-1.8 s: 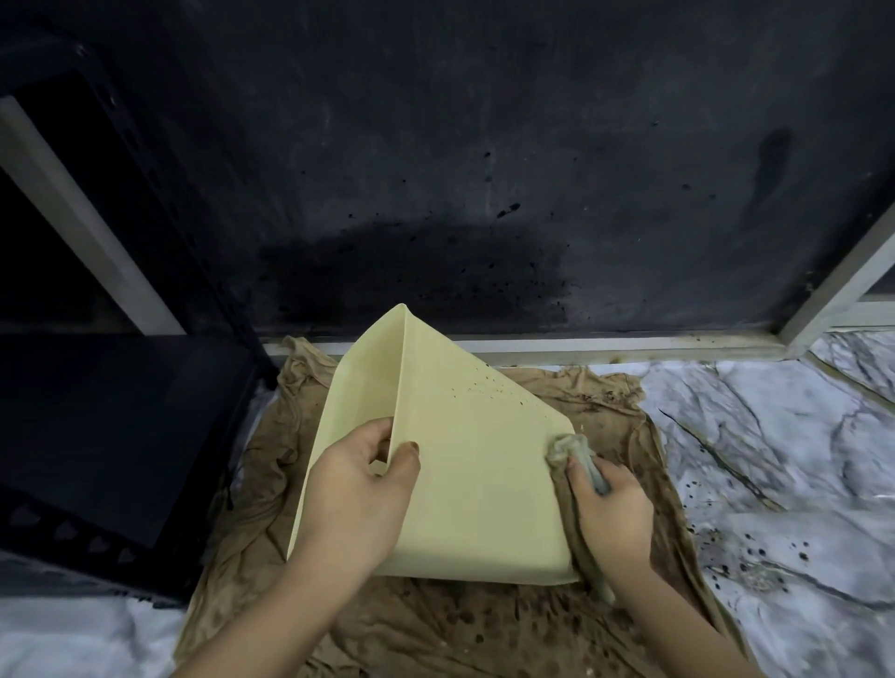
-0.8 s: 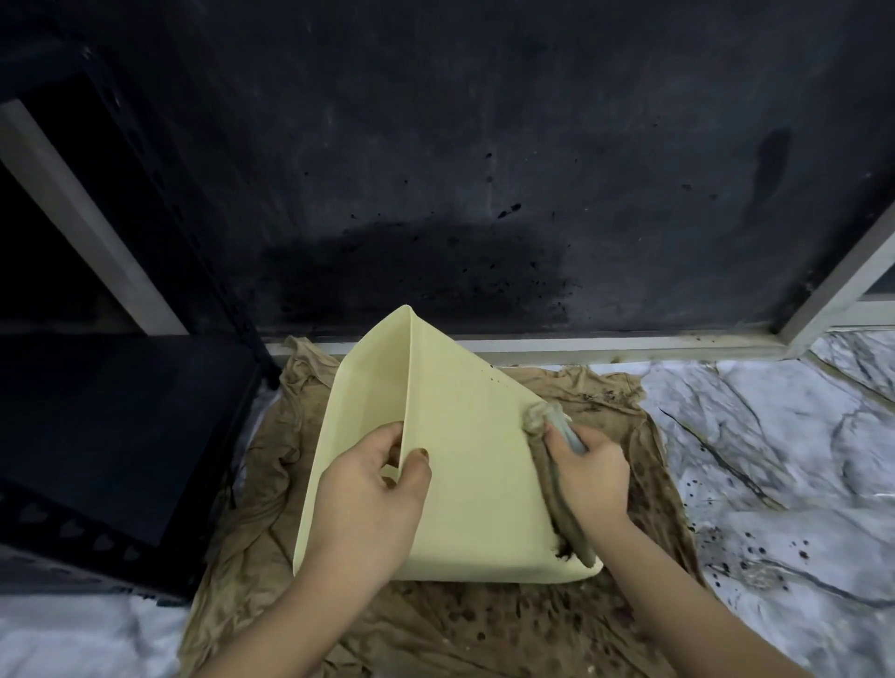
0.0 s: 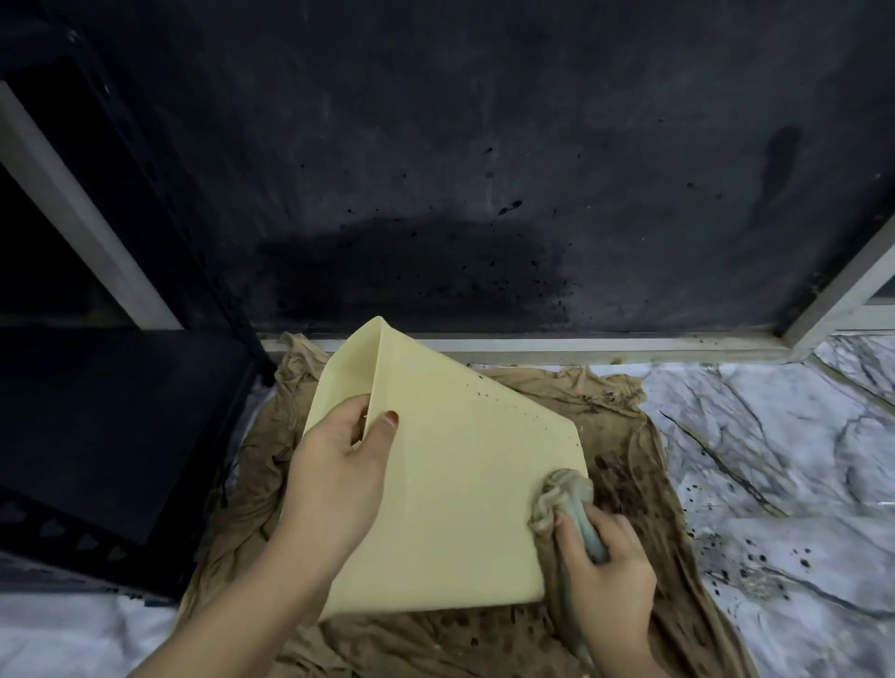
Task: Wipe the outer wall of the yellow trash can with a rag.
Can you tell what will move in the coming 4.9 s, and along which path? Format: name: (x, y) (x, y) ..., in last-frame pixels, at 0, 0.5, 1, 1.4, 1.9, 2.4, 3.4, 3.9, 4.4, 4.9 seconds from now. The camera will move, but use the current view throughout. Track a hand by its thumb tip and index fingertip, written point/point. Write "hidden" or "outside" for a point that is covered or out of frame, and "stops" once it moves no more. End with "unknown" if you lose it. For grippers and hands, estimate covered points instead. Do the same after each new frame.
dirty gray-green rag: (562, 528) (470, 397) (576, 465) (510, 475) (511, 409) (583, 505) (577, 461) (582, 481) (517, 459) (599, 486)
left hand: (391, 408)/(415, 407) (417, 414)/(443, 407) (405, 417)/(431, 408) (413, 419)/(440, 408) (410, 432)/(440, 424) (406, 446)/(440, 388) (432, 419)/(441, 413) (433, 425)/(436, 416) (429, 435)/(435, 421) (418, 446)/(424, 427)
right hand: (551, 516)/(570, 507) (466, 379)/(479, 360) (585, 428)/(580, 447) (501, 474)/(514, 457) (515, 374)/(512, 373) (587, 478)/(592, 477) (559, 395)/(563, 422) (587, 438)/(582, 438) (495, 383)/(490, 403) (585, 426)/(584, 444)

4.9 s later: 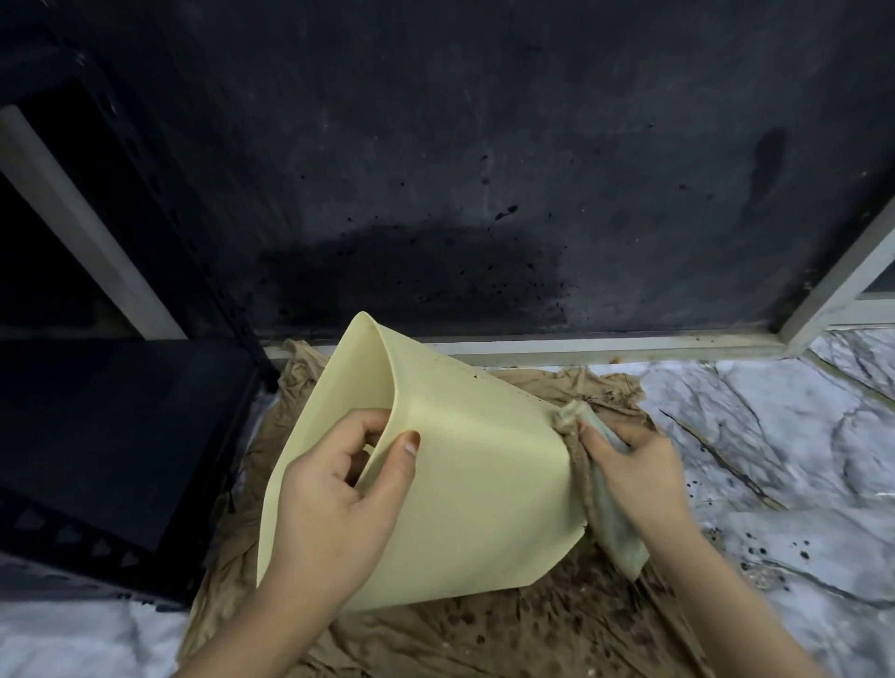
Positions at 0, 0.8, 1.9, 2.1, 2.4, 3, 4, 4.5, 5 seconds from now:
yellow plastic trash can: (427, 475) (420, 456) (411, 461) (421, 469) (414, 463) (397, 466) (416, 453) (437, 455) (444, 459)
dirty gray-green rag: (598, 482) (508, 466) (532, 478) (460, 430) (491, 437) (537, 488) (597, 497) (477, 388) (535, 419)
left hand: (423, 445)/(427, 427) (411, 406)/(430, 406) (401, 409)/(416, 402) (423, 410)/(430, 413) (402, 418)/(417, 411) (366, 405)/(393, 407) (391, 392)/(402, 401) (433, 393)/(442, 406) (437, 402)/(444, 416)
right hand: (584, 424)/(583, 442) (511, 453)/(508, 438) (525, 452)/(527, 444) (445, 416)/(446, 401) (478, 391)/(471, 385) (524, 470)/(538, 457) (600, 459)/(597, 469) (475, 365)/(481, 352) (509, 350)/(536, 393)

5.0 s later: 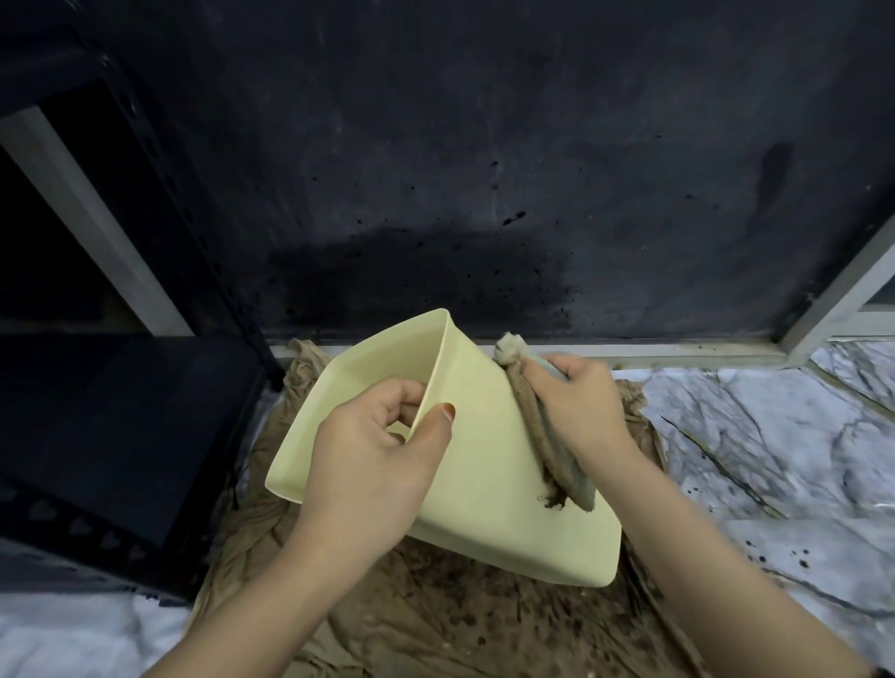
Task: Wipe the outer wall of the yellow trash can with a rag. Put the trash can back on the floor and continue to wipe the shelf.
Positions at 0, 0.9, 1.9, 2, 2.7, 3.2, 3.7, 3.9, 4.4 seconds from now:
yellow plastic trash can: (454, 459) (508, 462) (514, 498) (514, 498) (511, 521) (462, 438) (471, 438) (473, 438) (467, 417)
dirty gray-green rag: (541, 422) (591, 403) (698, 524) (704, 535) (710, 604) (571, 452) (586, 478) (598, 485) (658, 640)
left hand: (448, 403)/(455, 417) (547, 391)/(526, 404) (551, 536)/(444, 416) (541, 525)/(440, 465) (462, 602)/(466, 592) (393, 463)/(396, 438) (401, 474)/(406, 457) (404, 472)/(383, 445) outside/(285, 530)
right hand: (516, 354)/(544, 397) (603, 327)/(588, 338) (668, 440)/(668, 440) (669, 452)/(671, 456) (670, 561)/(680, 540) (554, 424)/(555, 409) (563, 442)/(575, 449) (571, 446)/(577, 437) (595, 606)/(618, 568)

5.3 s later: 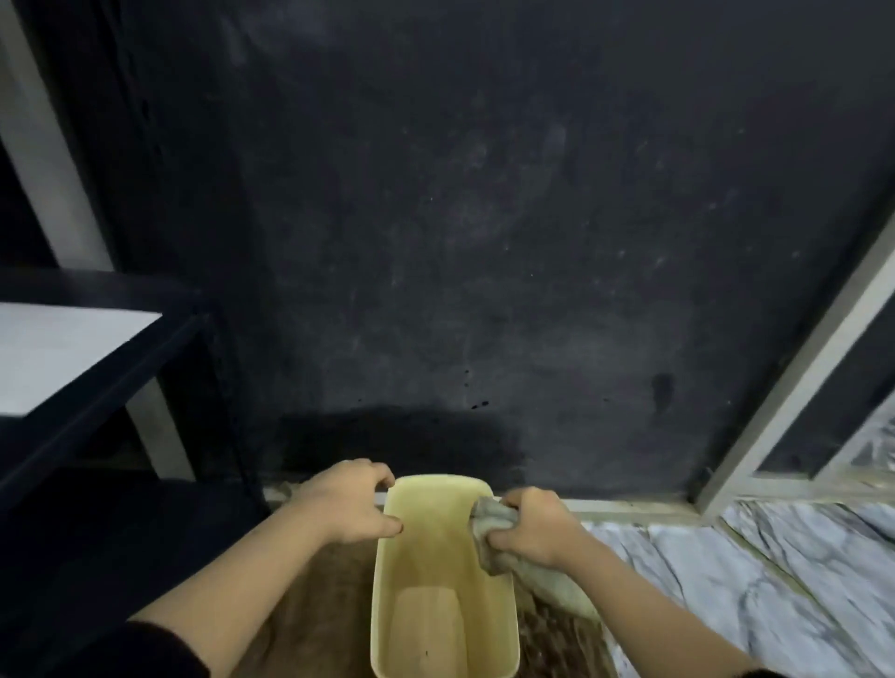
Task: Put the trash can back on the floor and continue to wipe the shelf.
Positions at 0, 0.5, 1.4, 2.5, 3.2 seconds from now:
dirty gray-green rag: (510, 554) (555, 331) outside outside outside
left hand: (407, 523)/(398, 478) (418, 300)/(405, 282) outside unknown
right hand: (492, 537)/(501, 530) (532, 326)/(553, 310) outside unknown

